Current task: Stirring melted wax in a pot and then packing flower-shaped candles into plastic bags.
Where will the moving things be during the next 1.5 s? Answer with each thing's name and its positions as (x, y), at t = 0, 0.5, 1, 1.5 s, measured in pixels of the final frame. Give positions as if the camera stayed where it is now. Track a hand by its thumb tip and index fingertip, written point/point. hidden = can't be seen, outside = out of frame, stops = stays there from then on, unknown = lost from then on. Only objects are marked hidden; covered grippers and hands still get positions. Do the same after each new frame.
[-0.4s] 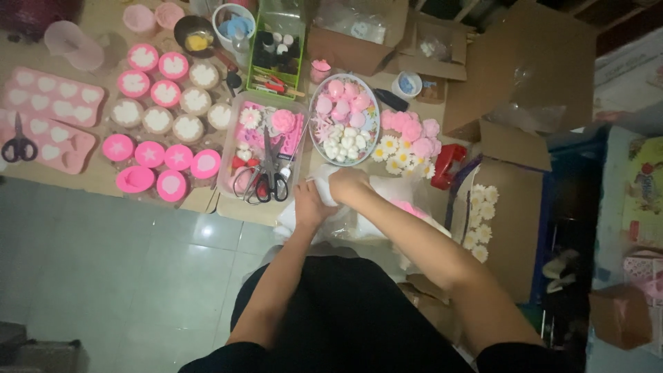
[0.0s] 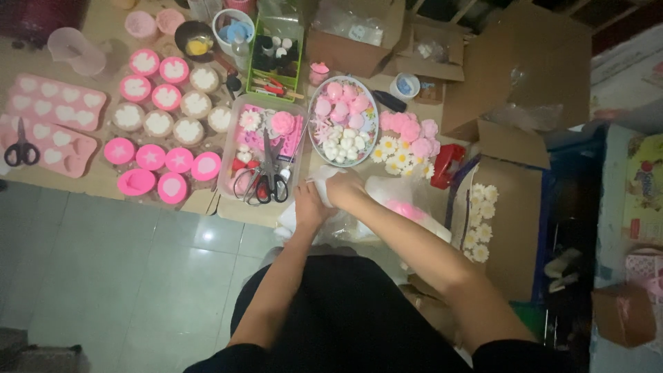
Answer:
metal spoon: hidden (348, 207) (352, 200) (345, 192)
plastic bag of white wax: (317, 193) (327, 194) stops
right hand: (338, 196)/(338, 192) (367, 228)/(364, 227) (367, 220)/(371, 222) (355, 215)/(357, 213)

